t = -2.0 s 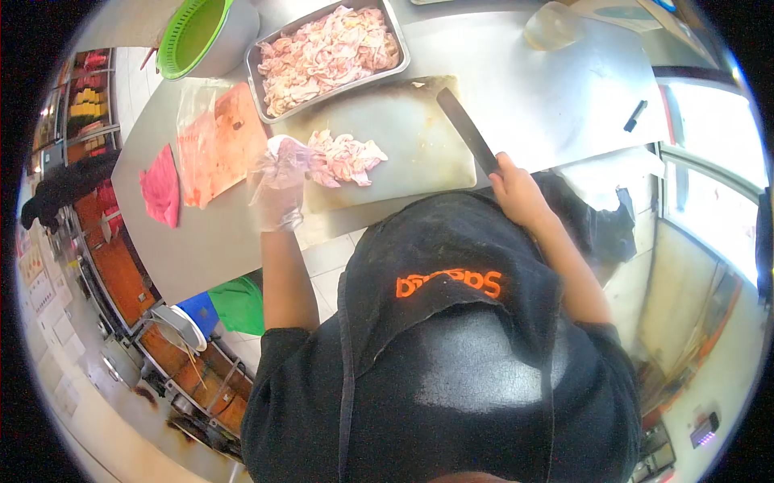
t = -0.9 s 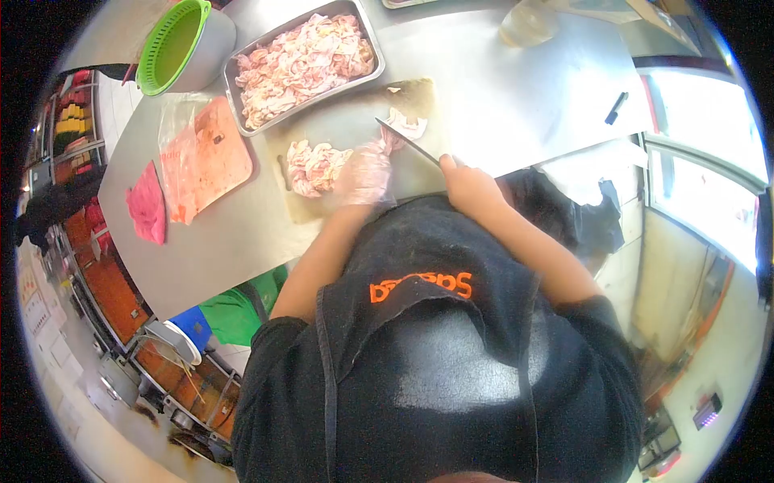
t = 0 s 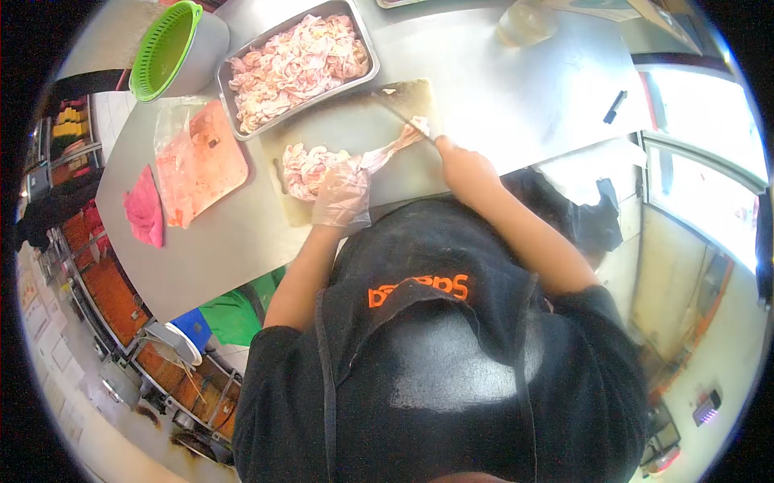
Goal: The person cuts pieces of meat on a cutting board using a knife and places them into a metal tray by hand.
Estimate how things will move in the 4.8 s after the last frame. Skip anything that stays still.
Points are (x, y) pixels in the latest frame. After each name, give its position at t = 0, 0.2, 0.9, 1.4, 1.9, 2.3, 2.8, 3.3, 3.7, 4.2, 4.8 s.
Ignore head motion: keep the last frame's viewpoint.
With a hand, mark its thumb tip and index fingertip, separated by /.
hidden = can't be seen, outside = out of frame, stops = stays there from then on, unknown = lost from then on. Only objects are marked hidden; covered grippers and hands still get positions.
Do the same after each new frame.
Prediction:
kitchen knife: (410, 123) (414, 149) (385, 126) (420, 122) (413, 134) (397, 154) (387, 137) (473, 142) (491, 143) (479, 137) (466, 140)
large strip of raw meat: (382, 155) (384, 154) (398, 177) (403, 134) (382, 141) (393, 139) (401, 136) (409, 131) (330, 133) hidden hidden
left hand: (361, 182)/(361, 168) (364, 178)/(362, 168) (382, 217)/(387, 207) (387, 143)/(398, 141) (367, 153)/(377, 159) (384, 164)/(377, 167) (394, 182)/(390, 178) (418, 146)/(419, 139) (340, 137)/(343, 131) (275, 139)/(265, 125) (282, 166)/(281, 161)
right hand: (449, 159)/(445, 150) (456, 181)/(449, 168) (424, 159)/(420, 153) (450, 158)/(445, 149) (451, 173)/(447, 163) (439, 182)/(433, 172) (422, 164)/(420, 153) (489, 181)/(495, 165) (501, 182)/(507, 170) (492, 176)/(498, 159) (483, 180)/(489, 163)

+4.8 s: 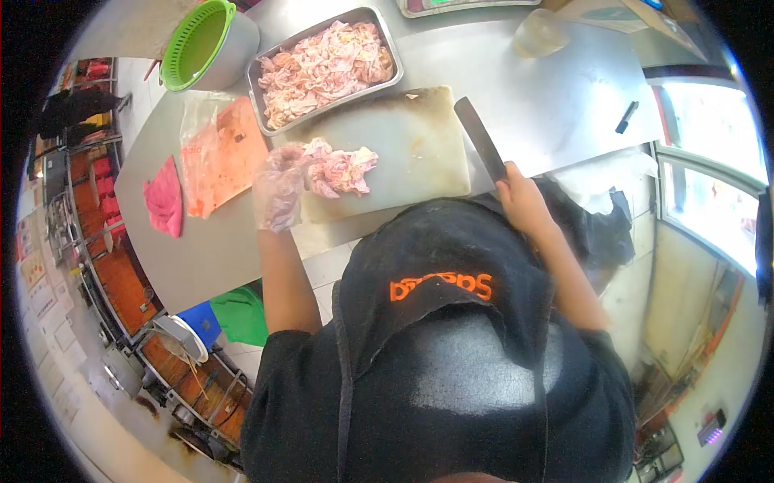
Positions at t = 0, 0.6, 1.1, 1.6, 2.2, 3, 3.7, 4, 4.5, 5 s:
kitchen knife: (484, 145) (491, 142) (515, 143) (514, 144) (485, 141) (461, 172) (467, 141) (448, 160) (441, 143) (516, 136)
small strip of raw meat: (314, 151) (412, 153) (419, 143) (421, 143) (421, 143) (407, 165) (414, 137) (412, 136) (424, 147) (404, 132)
left hand: (308, 160)/(307, 155) (373, 152)/(370, 152) (410, 159)/(397, 160) (411, 148)/(396, 137) (406, 161)/(393, 162) (388, 137)/(379, 144) (424, 163)/(413, 164) (418, 162)/(414, 162) (443, 163)/(434, 150) (423, 138)/(414, 135)
right hand: (500, 183)/(505, 167) (513, 177)/(515, 161) (537, 176)/(536, 160) (533, 177)/(532, 159) (514, 169)/(511, 155) (498, 195)/(489, 187) (503, 171)/(498, 164) (484, 179)/(479, 174) (471, 163)/(461, 151) (535, 171)/(533, 161)

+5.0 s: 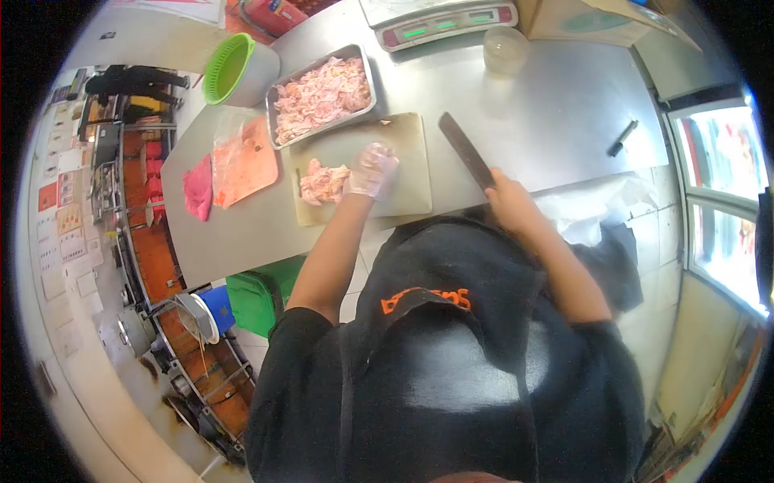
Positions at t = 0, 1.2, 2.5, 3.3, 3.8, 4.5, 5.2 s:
kitchen knife: (470, 156) (471, 161) (430, 159) (421, 160) (408, 161) (374, 160) (390, 164)
long strip of raw meat: hidden (360, 173) (383, 164) (387, 164) (384, 166) (408, 203) (374, 168)
left hand: (393, 159)/(387, 157) (372, 168)/(375, 177) (368, 174)/(363, 173) (378, 178)/(369, 175) (368, 177)/(365, 178) (410, 207)/(412, 208) (371, 171)/(372, 185)
right hand: (488, 190)/(491, 181) (490, 195)/(493, 183) (462, 189)/(461, 181) (450, 186)/(444, 178) (445, 186)/(439, 178) (402, 173)/(402, 168) (423, 185)/(422, 179)

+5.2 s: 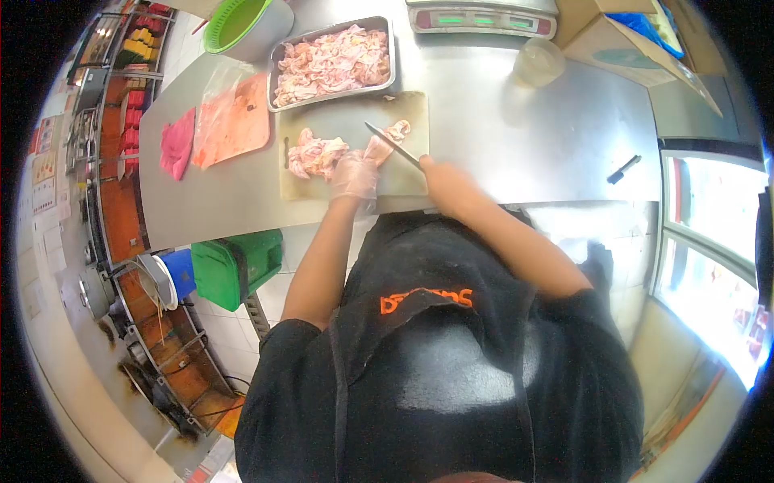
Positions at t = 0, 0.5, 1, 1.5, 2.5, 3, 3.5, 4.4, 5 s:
kitchen knife: (399, 149) (388, 159) (379, 133) (390, 138) (398, 129) (477, 149) (505, 153) (503, 158) (450, 154)
long strip of raw meat: (379, 149) (381, 145) (379, 157) (385, 145) (381, 150) (394, 132) (299, 80) hidden hidden
strip of raw meat: hidden hidden hidden hidden hidden hidden hidden (316, 149) (382, 146)
left hand: (375, 152)/(371, 167) (370, 157)/(364, 164) (368, 168)/(363, 171) (376, 163)/(370, 167) (384, 170)/(378, 169) (399, 133)/(404, 132) (311, 84)/(309, 75) (323, 140)/(319, 147) (392, 157)/(388, 145)
right hand: (431, 176)/(430, 170) (416, 187)/(416, 178) (406, 159)/(402, 153) (420, 167)/(419, 163) (421, 162)/(419, 148) (491, 187)/(495, 178) (512, 192)/(517, 177) (512, 194)/(516, 181) (472, 188)/(474, 177)

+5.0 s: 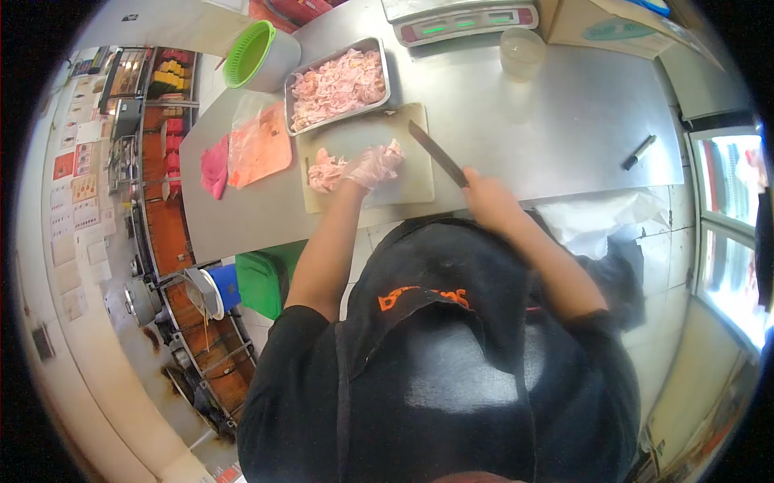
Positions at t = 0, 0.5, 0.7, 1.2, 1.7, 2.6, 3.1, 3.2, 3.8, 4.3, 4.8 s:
kitchen knife: (443, 158) (410, 163) (407, 147) (382, 158) (400, 142) (391, 168) (392, 163) (393, 169) (385, 147) (389, 174) (412, 160)
strip of raw meat: (388, 158) (382, 157) (383, 151) (380, 155) (366, 165) (382, 152) (382, 153) (386, 153) (373, 173) (380, 172) (390, 157)
left hand: (398, 167)/(395, 157) (389, 160)/(375, 159) (379, 159)/(375, 161) (375, 174)/(377, 177) (365, 165)/(372, 171) (379, 168)/(376, 168) (379, 160)/(371, 164) (383, 164)/(376, 164) (377, 184)/(377, 177) (380, 179)/(375, 174) (379, 165)/(385, 155)
right hand: (468, 188)/(471, 178) (438, 188)/(438, 182) (429, 178)/(431, 175) (403, 180)/(405, 173) (414, 176)/(419, 172) (407, 198)/(411, 193) (411, 197)/(415, 189) (410, 200)/(413, 194) (403, 180)/(405, 173) (404, 207)/(408, 205) (420, 199)/(428, 191)

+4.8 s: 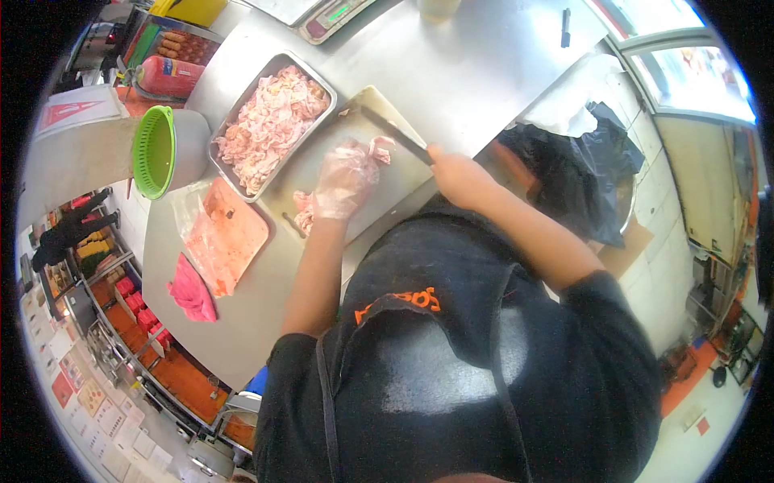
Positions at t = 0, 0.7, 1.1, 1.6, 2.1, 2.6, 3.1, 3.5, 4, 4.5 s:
kitchen knife: (403, 140) (467, 129) (470, 121) (478, 124) (504, 128) (487, 129) (514, 131) (506, 124) (503, 122) (504, 118)
strip of raw meat: (379, 151) (378, 164) (227, 160) hidden hidden hidden hidden hidden hidden hidden
left hand: (373, 165)/(372, 153) (385, 174)/(389, 168) (245, 163)/(231, 151) (281, 129)/(253, 110) (251, 134)/(227, 129) (277, 110)/(243, 111) (243, 120)/(236, 121) (250, 132)/(248, 121) (287, 121)/(255, 117) (252, 123)/(244, 126)
right hand: (437, 171)/(436, 159) (489, 164)/(491, 151) (493, 156)/(495, 142) (502, 158)/(503, 145) (524, 166)/(527, 155) (510, 166)/(512, 155) (531, 168)/(533, 157) (524, 161)/(526, 150) stops

